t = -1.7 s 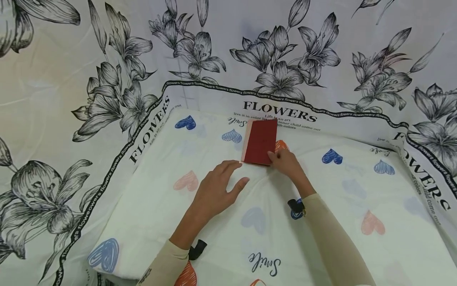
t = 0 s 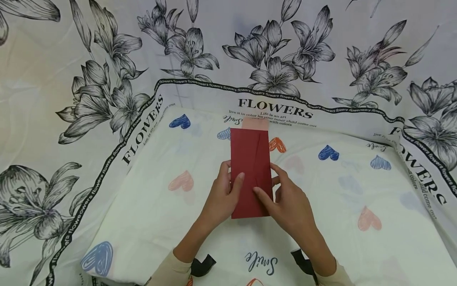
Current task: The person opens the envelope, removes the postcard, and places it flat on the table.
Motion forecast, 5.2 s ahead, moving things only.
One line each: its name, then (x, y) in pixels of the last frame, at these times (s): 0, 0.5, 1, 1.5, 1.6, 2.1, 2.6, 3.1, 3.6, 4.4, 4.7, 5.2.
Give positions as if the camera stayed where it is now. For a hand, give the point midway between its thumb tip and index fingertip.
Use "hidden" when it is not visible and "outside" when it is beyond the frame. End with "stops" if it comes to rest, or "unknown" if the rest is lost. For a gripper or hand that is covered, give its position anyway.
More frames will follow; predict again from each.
dark red envelope: (251, 172) (253, 177) (259, 178) (262, 180) (263, 181) (266, 185) (255, 182) (241, 179) (232, 177) (227, 180) (232, 182) (237, 183)
green postcard with white text: hidden hidden hidden hidden hidden hidden (269, 193) (270, 189) (290, 182) (300, 171) (300, 171) (297, 171)
left hand: (238, 171) (239, 176) (239, 176) (245, 182) (246, 184) (246, 186) (235, 182) (221, 179) (211, 177) (207, 178) (211, 178) (217, 179)
right hand: (259, 177) (269, 187) (288, 188) (273, 189) (272, 191) (267, 196) (272, 194) (284, 191) (307, 180) (313, 167) (311, 168) (297, 164)

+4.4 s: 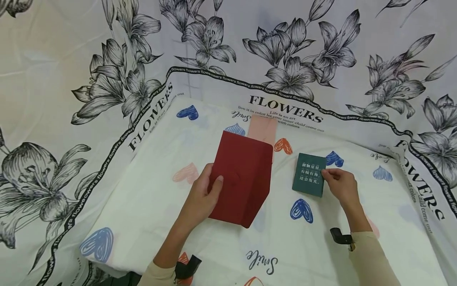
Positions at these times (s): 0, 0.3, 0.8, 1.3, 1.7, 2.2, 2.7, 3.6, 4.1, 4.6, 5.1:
dark red envelope: (240, 178) (245, 180) (250, 182) (258, 186) (265, 188) (267, 189) (264, 187) (196, 168) (192, 170) (193, 175) (191, 175)
left hand: (220, 174) (224, 175) (231, 176) (244, 182) (250, 187) (251, 180) (250, 186) (184, 162) (181, 162) (179, 163) (216, 181)
right hand: (321, 172) (317, 172) (306, 167) (275, 193) (275, 194) (277, 193) (271, 193) (269, 202) (266, 197) (266, 175) (269, 150)

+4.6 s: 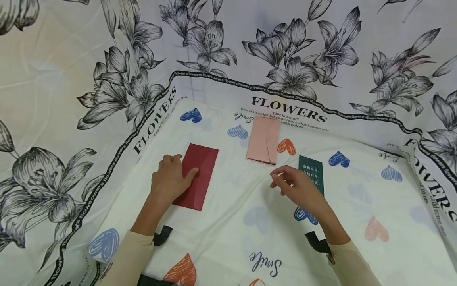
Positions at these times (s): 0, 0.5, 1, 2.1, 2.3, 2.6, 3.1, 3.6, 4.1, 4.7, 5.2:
pink envelope: (264, 140) (263, 140) (265, 142) (267, 160) (265, 172) (258, 184) (256, 197) (262, 205) (262, 203) (269, 195) (280, 202)
left hand: (182, 165) (217, 183) (231, 192) (235, 182) (236, 181) (236, 180) (235, 177) (246, 185) (244, 183) (240, 180) (247, 184)
right hand: (268, 176) (272, 151) (274, 151) (271, 174) (265, 187) (258, 201) (255, 213) (257, 200) (267, 199) (292, 196) (278, 198)

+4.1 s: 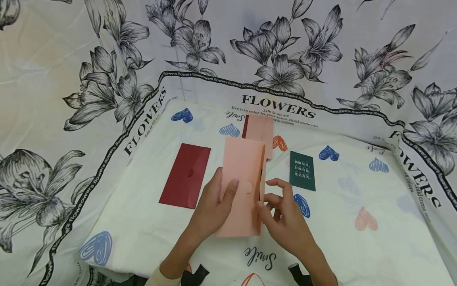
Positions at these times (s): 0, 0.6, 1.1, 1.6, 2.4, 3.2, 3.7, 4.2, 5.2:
pink envelope: (241, 187) (245, 183) (251, 187) (252, 186) (250, 184) (242, 184) (244, 194) stops
green postcard with white text: hidden (262, 185) (271, 192) (277, 199) (297, 192) (343, 187) (340, 180) (336, 176) (332, 178)
right hand: (258, 193) (282, 190) (269, 192) (277, 192) (312, 185) (363, 180) (355, 172) (349, 168) (344, 175)

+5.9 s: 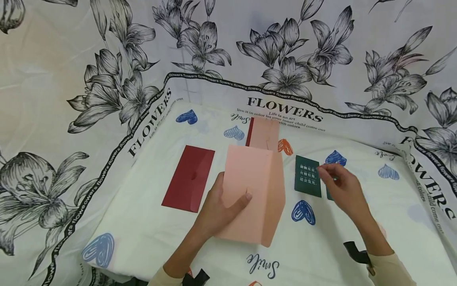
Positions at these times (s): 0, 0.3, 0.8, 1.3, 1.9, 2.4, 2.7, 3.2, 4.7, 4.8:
pink envelope: (249, 195) (258, 199) (258, 207) (259, 209) (262, 208) (257, 206) (242, 200) (196, 180) (186, 176) (186, 178)
left hand: (239, 184) (249, 190) (251, 196) (251, 200) (255, 199) (248, 196) (232, 190) (189, 169) (175, 169) (174, 170)
right hand: (317, 172) (279, 192) (272, 201) (271, 201) (266, 199) (259, 198) (255, 201) (256, 202) (257, 200) (258, 197)

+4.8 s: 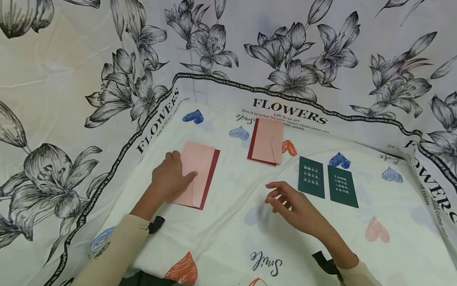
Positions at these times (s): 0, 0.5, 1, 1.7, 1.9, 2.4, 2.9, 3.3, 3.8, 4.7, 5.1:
pink envelope: (268, 141) (268, 141) (268, 141) (265, 145) (263, 150) (257, 169) (251, 187) (249, 191) (249, 195) (249, 195) (255, 196)
left hand: (181, 168) (182, 166) (197, 172) (215, 181) (221, 182) (231, 182) (233, 175) (231, 174) (235, 180) (228, 178) (234, 180)
right hand: (263, 195) (281, 154) (277, 151) (275, 160) (273, 167) (267, 189) (260, 209) (258, 211) (258, 199) (286, 191) (277, 197)

